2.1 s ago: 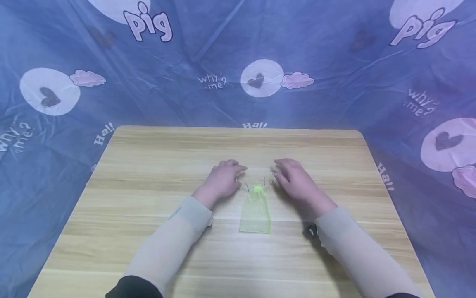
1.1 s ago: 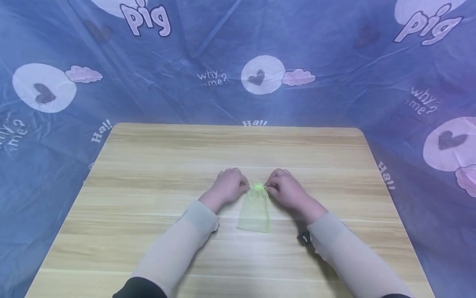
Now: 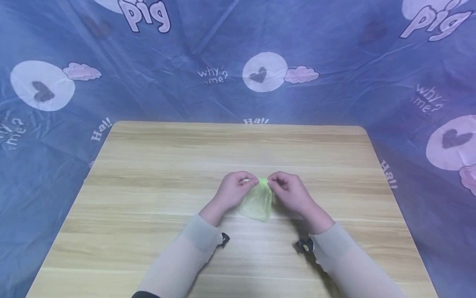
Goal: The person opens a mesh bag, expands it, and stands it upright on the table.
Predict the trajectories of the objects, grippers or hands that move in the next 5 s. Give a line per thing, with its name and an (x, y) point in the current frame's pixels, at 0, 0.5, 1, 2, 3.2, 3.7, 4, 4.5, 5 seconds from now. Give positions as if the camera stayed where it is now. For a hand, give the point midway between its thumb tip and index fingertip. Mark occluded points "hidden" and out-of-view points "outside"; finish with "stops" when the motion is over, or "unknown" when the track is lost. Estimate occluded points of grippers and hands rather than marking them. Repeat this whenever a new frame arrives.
green mesh drawstring bag: (257, 200) (260, 199) (261, 201) (263, 197) (255, 203) (270, 218) (263, 216) (263, 219) (264, 222)
left hand: (264, 182) (264, 184) (263, 187) (261, 183) (265, 186) (268, 201) (266, 200) (265, 201) (261, 198)
right hand: (272, 184) (272, 183) (274, 185) (270, 187) (271, 192) (271, 192) (272, 193) (275, 194) (281, 195)

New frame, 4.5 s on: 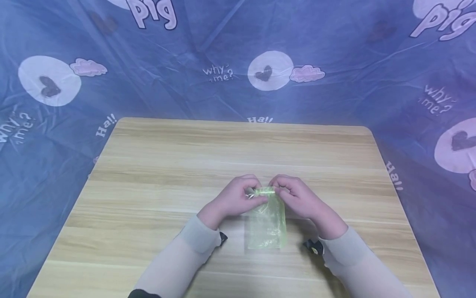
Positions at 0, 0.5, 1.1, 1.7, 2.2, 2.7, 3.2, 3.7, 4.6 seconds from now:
green mesh drawstring bag: (266, 219) (268, 221) (266, 222) (267, 216) (272, 217) (269, 212) (268, 201) (266, 195) (264, 197)
left hand: (269, 200) (264, 197) (263, 194) (275, 198) (266, 195) (271, 196) (264, 185) (263, 183) (257, 175)
right hand: (279, 193) (285, 195) (287, 196) (280, 197) (288, 198) (284, 201) (290, 180) (280, 195) (284, 197)

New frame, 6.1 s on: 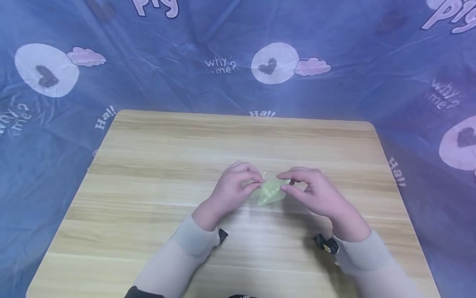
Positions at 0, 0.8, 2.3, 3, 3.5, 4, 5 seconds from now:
green mesh drawstring bag: (270, 190) (266, 171) (268, 177) (271, 172) (273, 173) (273, 173) (273, 178)
right hand: (286, 185) (288, 186) (292, 186) (296, 185) (295, 184) (297, 188) (296, 189)

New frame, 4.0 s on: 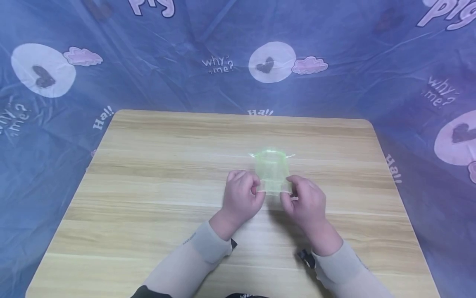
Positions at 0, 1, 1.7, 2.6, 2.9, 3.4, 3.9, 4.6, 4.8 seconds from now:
green mesh drawstring bag: (271, 171) (271, 176) (273, 174) (278, 185) (275, 178) (274, 173) (271, 174) (267, 179) (268, 180)
left hand: (262, 187) (262, 184) (264, 187) (267, 194) (258, 189) (251, 181) (258, 178) (258, 184) (259, 186)
right hand: (295, 185) (294, 187) (298, 175) (288, 165) (294, 163) (295, 164) (284, 172) (276, 182) (276, 185)

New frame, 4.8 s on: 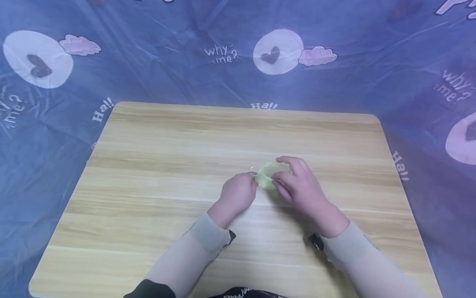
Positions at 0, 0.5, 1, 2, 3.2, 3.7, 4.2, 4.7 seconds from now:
left hand: (261, 182) (261, 182) (258, 181) (257, 170) (256, 173) (262, 177) stops
right hand: (279, 181) (280, 182) (281, 175) (289, 173) (294, 171) stops

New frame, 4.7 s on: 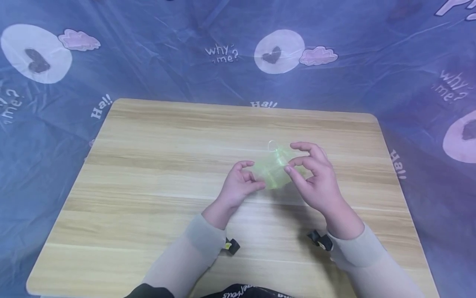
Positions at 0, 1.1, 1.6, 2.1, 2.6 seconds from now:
right hand: (293, 169) (293, 169) (288, 173) (286, 176) (287, 170)

